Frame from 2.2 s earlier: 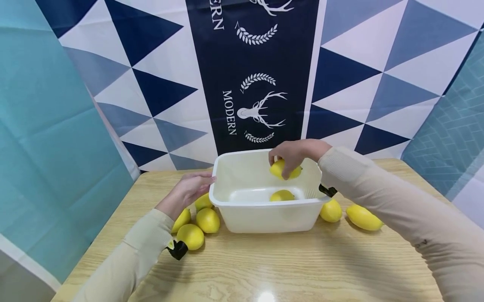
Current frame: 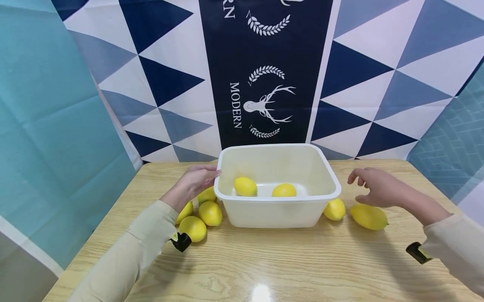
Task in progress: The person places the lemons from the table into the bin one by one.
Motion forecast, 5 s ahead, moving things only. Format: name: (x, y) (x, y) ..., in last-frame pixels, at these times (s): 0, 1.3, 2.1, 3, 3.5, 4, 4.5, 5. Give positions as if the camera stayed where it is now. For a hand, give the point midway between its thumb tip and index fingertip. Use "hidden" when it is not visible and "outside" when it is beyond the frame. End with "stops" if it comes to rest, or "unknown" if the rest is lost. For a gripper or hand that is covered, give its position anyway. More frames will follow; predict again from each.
yellow lemon: (369, 216) (365, 212) (363, 208) (361, 210) (364, 211) (366, 204) (367, 200) (368, 194)
right hand: (362, 193) (371, 212) (368, 210) (365, 213) (369, 216) (371, 207) (369, 204) (371, 200)

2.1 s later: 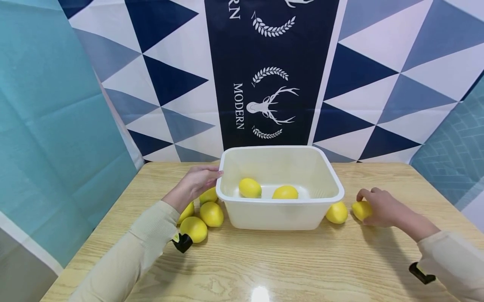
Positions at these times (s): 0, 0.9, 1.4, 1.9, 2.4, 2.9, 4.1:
yellow lemon: (365, 211) (363, 213) (366, 215) (369, 207) (369, 203) (371, 198) (364, 179)
right hand: (370, 213) (367, 216) (371, 219) (373, 211) (372, 207) (374, 203) (367, 186)

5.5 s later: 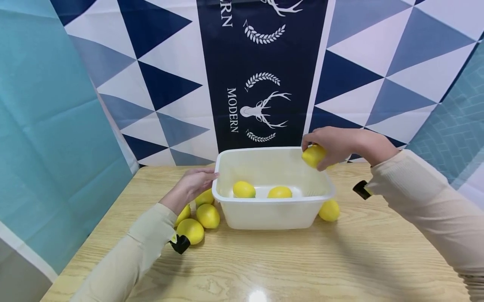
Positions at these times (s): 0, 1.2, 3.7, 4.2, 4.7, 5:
yellow lemon: (315, 156) (285, 187) stops
yellow lemon: (328, 210) (328, 210) hidden (334, 202) (337, 198) (339, 195)
right hand: (318, 162) (302, 160) unknown

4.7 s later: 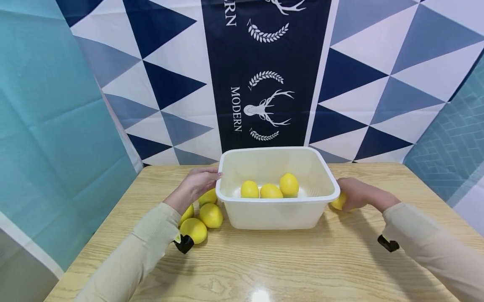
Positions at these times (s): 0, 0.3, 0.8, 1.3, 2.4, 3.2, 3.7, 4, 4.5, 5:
yellow lemon: (341, 195) (343, 193) (349, 189) (352, 186) (355, 176) (344, 165) (333, 158) (321, 158) (311, 169) (298, 196)

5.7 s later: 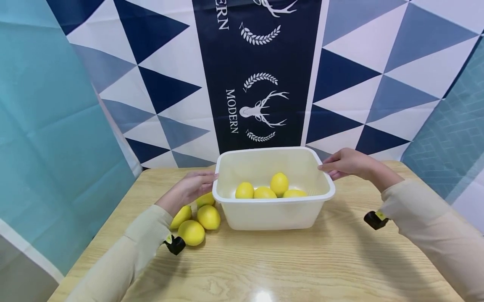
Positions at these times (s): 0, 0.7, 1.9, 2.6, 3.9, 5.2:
yellow lemon: (191, 232) (191, 232) (191, 232) (196, 231) (201, 243) (206, 214)
left hand: (226, 174) (213, 197) (205, 236) (208, 233) (212, 247) (216, 219)

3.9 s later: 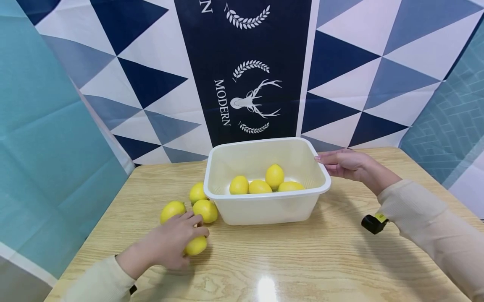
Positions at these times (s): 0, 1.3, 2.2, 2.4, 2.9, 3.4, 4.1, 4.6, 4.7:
yellow lemon: (194, 243) (195, 215) (215, 181) (222, 175) (238, 163) (255, 159) (253, 182) stops
left hand: (204, 247) (205, 221) (225, 189) (231, 182) (248, 169) (264, 165) (249, 158) (225, 161) (220, 163)

